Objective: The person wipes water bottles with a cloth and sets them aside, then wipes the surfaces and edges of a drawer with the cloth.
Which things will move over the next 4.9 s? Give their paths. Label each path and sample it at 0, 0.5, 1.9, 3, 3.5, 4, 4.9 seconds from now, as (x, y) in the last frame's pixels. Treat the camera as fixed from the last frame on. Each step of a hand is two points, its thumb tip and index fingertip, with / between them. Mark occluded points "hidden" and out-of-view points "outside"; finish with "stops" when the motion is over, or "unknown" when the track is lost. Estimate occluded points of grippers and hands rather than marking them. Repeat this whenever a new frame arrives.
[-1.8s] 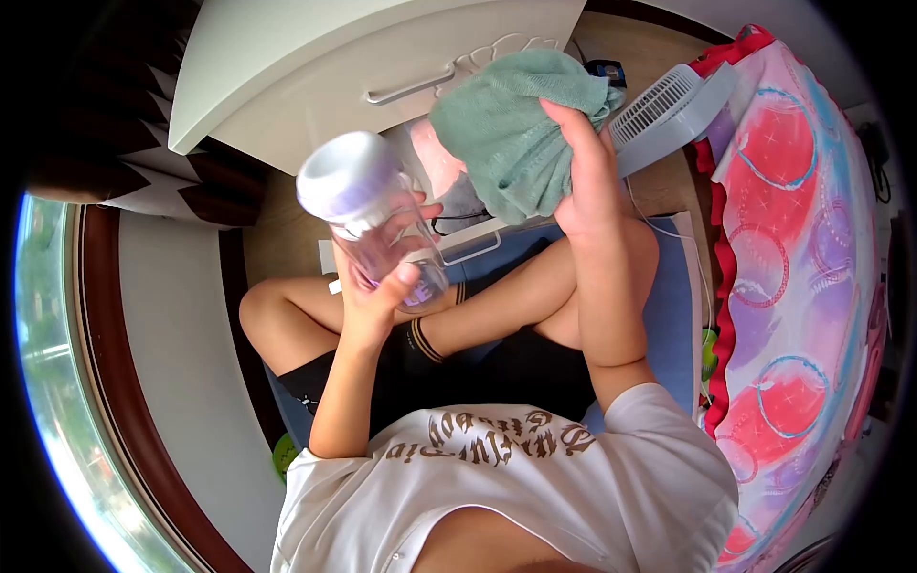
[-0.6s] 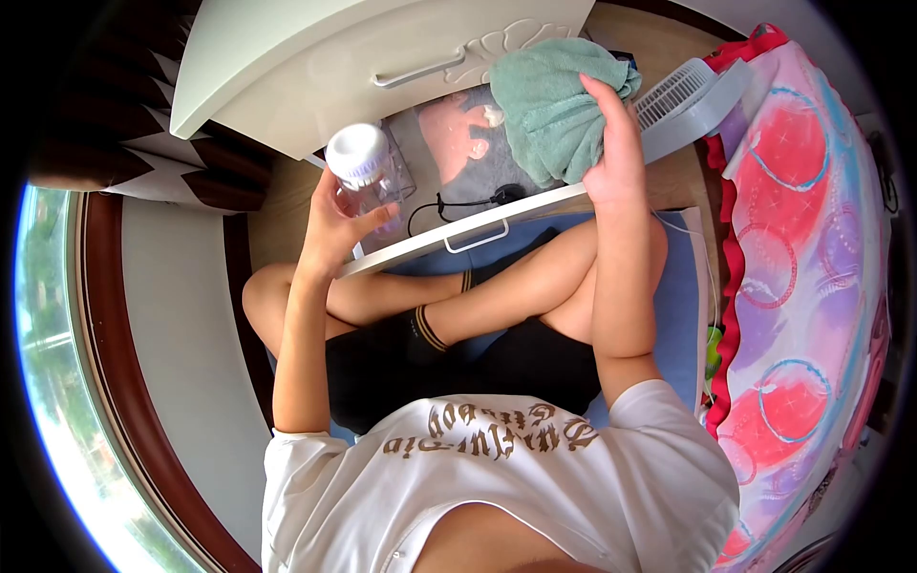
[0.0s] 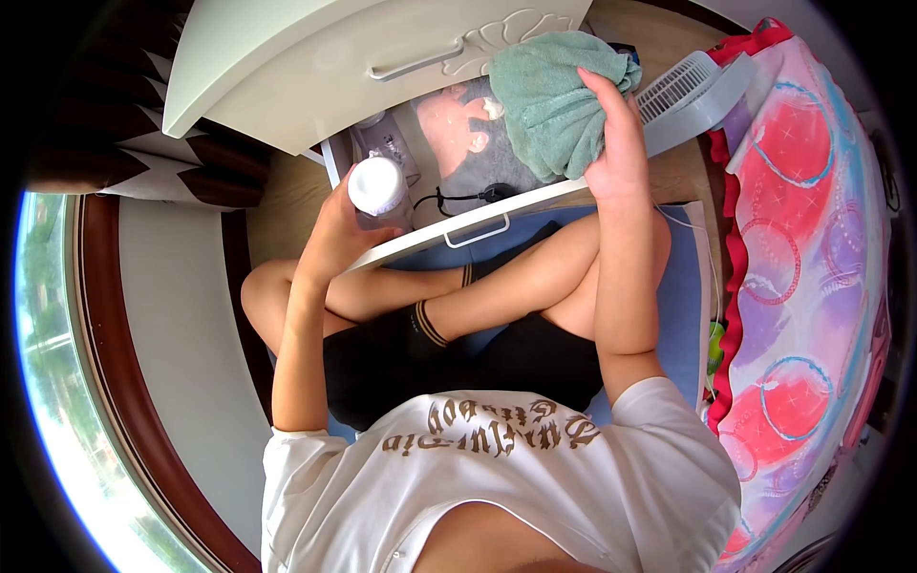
clear water bottle with white and purple lid: (380, 196) (375, 201) (330, 192) stops
green cloth: (555, 103) (553, 104) (488, 132) (401, 220) (408, 235) (353, 253) (345, 297)
left hand: (396, 233)/(371, 165) (390, 224)/(369, 178) (375, 214)/(342, 178) (449, 258)/(406, 191) (292, 258)/(330, 215) (253, 275)/(282, 221) (277, 257)/(324, 210)
right hand: (584, 69)/(565, 52) (580, 70)/(563, 54) (546, 57)/(482, 65) (431, 223)/(410, 197) (542, 125)/(513, 108) (440, 187)/(442, 170) (410, 359)/(392, 305)

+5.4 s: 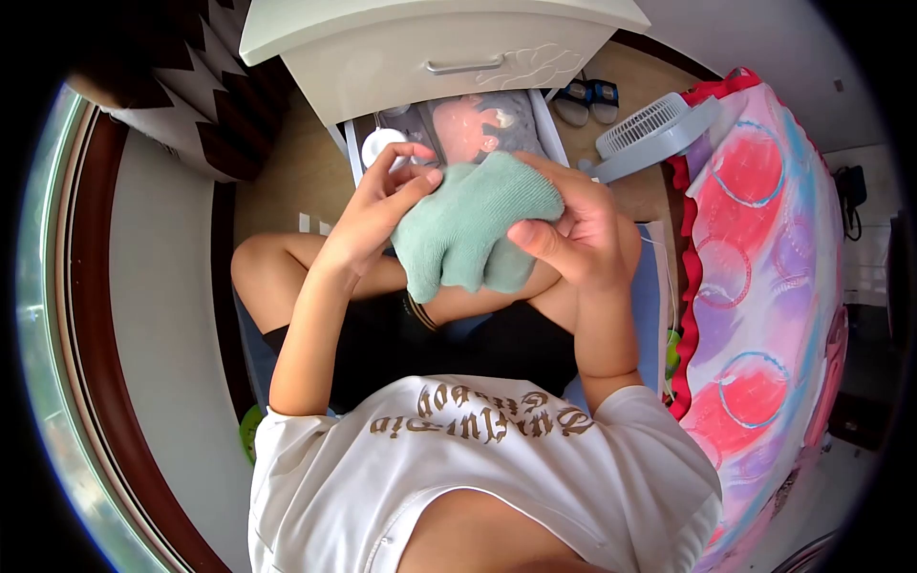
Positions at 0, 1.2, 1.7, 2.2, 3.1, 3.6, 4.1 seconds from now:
green cloth: (473, 222) (467, 221) (444, 200) (445, 195) (395, 225) (377, 243) (371, 259)
left hand: (431, 175)/(433, 158) (410, 228)/(409, 225) (396, 225)/(333, 194) (382, 221)/(348, 208) (403, 235)/(389, 196) (388, 230)/(379, 216) (380, 256)/(372, 239)
right hand: (499, 240)/(489, 188) (534, 180)/(513, 159) (514, 189)/(499, 176) (508, 182)/(506, 174) (401, 227)/(424, 173) (394, 216)/(391, 198) (358, 161)/(363, 159)

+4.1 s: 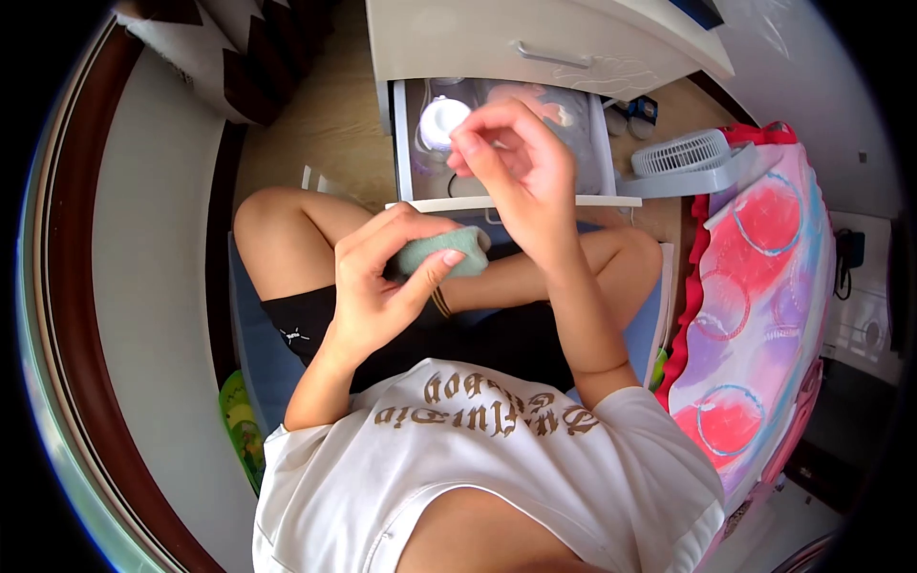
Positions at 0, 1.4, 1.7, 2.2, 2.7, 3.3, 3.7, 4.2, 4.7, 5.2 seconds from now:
clear water bottle with white and purple lid: (441, 129) (441, 129) (441, 129) (485, 148) (520, 167) (491, 135) (497, 172) (512, 154) (516, 150) (545, 179)
green cloth: (444, 254) (472, 252) (559, 209) (648, 147) (576, 142) (621, 175) (580, 169) (577, 157) (593, 165) (629, 184)
left hand: (456, 252)/(449, 231) (474, 246)/(467, 217) (466, 169)/(417, 100) (501, 168)/(497, 110) (552, 178)/(548, 125) (518, 162)/(514, 97) (538, 177)/(543, 133) (533, 181)/(554, 117) (543, 172)/(561, 121) (562, 204)/(608, 146)
right hand: (460, 138)/(461, 136) (467, 284)/(464, 250) (590, 213)/(588, 170) (685, 172)/(668, 142) (574, 180)/(599, 128) (667, 173)/(633, 144) (573, 195)/(604, 146) (563, 188)/(598, 138) (581, 202)/(599, 162) (641, 191)/(625, 153)

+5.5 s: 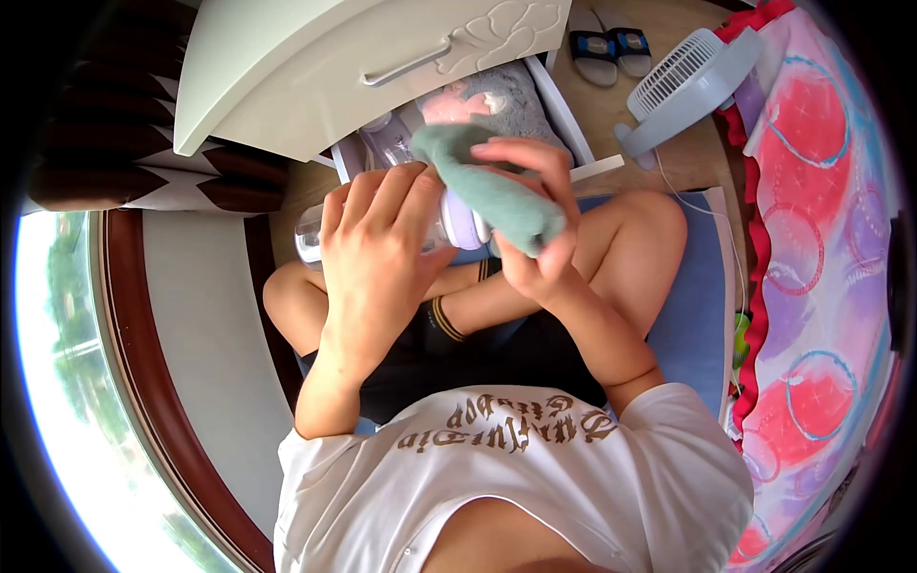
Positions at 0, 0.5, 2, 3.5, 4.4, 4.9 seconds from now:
clear water bottle with white and purple lid: (401, 226) (397, 223) (377, 239) (447, 221) (440, 233) (440, 231)
green cloth: (490, 183) (489, 197) hidden (504, 211) (491, 242) (478, 237)
left hand: (440, 235)/(439, 170) (428, 227)/(422, 166) (265, 187)/(392, 129) (415, 214)/(408, 160) (348, 214)/(432, 161) (364, 203)/(433, 164)
right hand: (490, 207)/(475, 167) (510, 219)/(492, 177) unknown

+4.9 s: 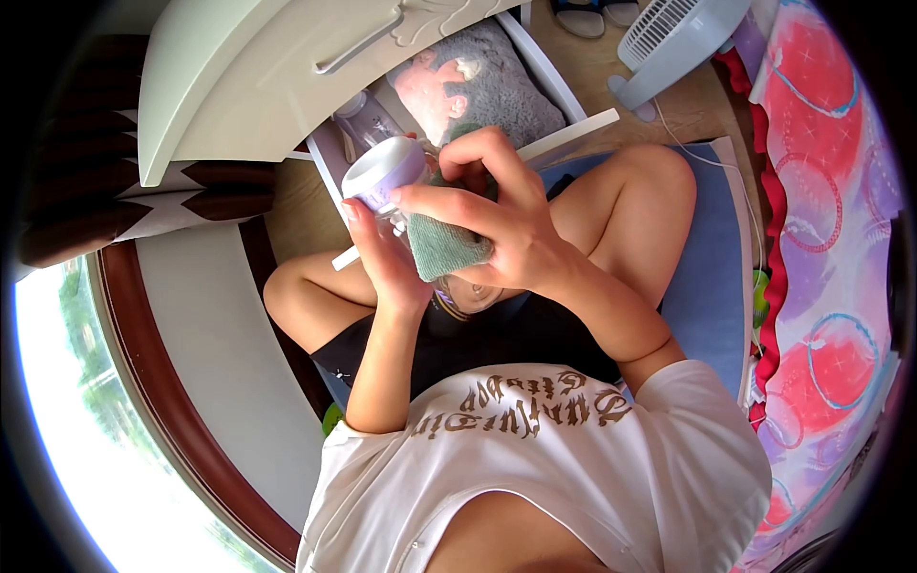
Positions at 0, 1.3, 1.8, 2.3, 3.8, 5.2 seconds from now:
green cloth: (450, 222) (427, 215) (427, 215) (427, 215) (456, 148) (459, 150)
left hand: (325, 203)/(399, 145) (329, 185)/(397, 147) (329, 185)/(397, 147) (331, 185)/(396, 147) (342, 174)/(400, 140) (341, 172)/(396, 143)
right hand: (423, 235)/(401, 196) (413, 225)/(384, 182) (417, 229)/(384, 180) (415, 228)/(386, 179) (397, 163)/(404, 133) (410, 146)/(414, 145)

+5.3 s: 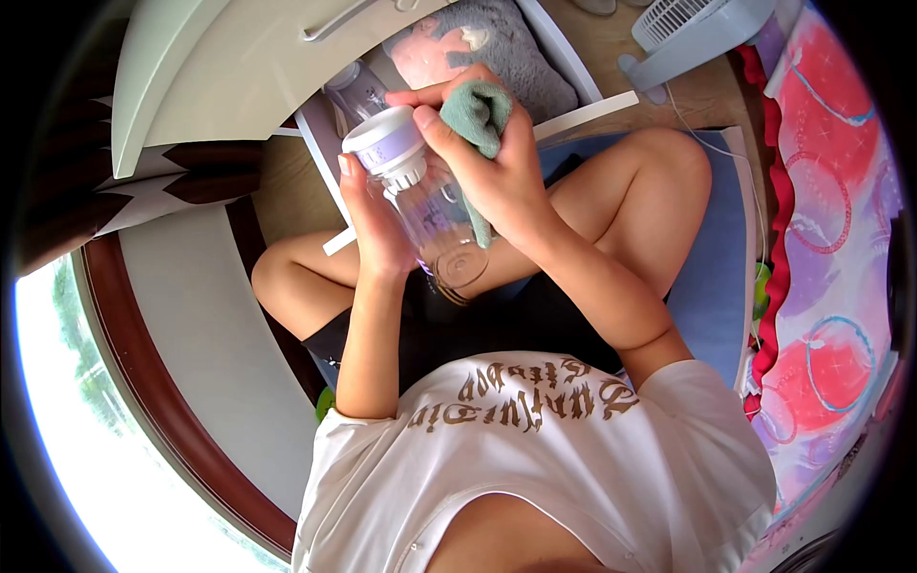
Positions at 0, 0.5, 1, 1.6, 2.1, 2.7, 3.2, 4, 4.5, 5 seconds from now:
green cloth: (476, 123) (467, 135) (459, 137) (394, 174) (477, 110) (436, 147) (419, 162) (476, 139) (463, 152) (478, 179)
left hand: (330, 150)/(394, 118) (331, 150)/(398, 122) (334, 150)/(397, 120) (337, 151)/(397, 121) (330, 141)/(411, 113) (334, 141)/(392, 114) (340, 143)/(402, 117) (326, 146)/(404, 109) (347, 142)/(407, 117) (339, 142)/(404, 115)
right hand: (414, 120)/(416, 114) (409, 144)/(432, 129) (415, 136)/(432, 126) (410, 166)/(399, 139) (445, 94)/(460, 76) (419, 143)/(413, 121) (430, 160)/(401, 148) (431, 138)/(439, 98) (396, 142)/(398, 117) (420, 107)/(398, 109)

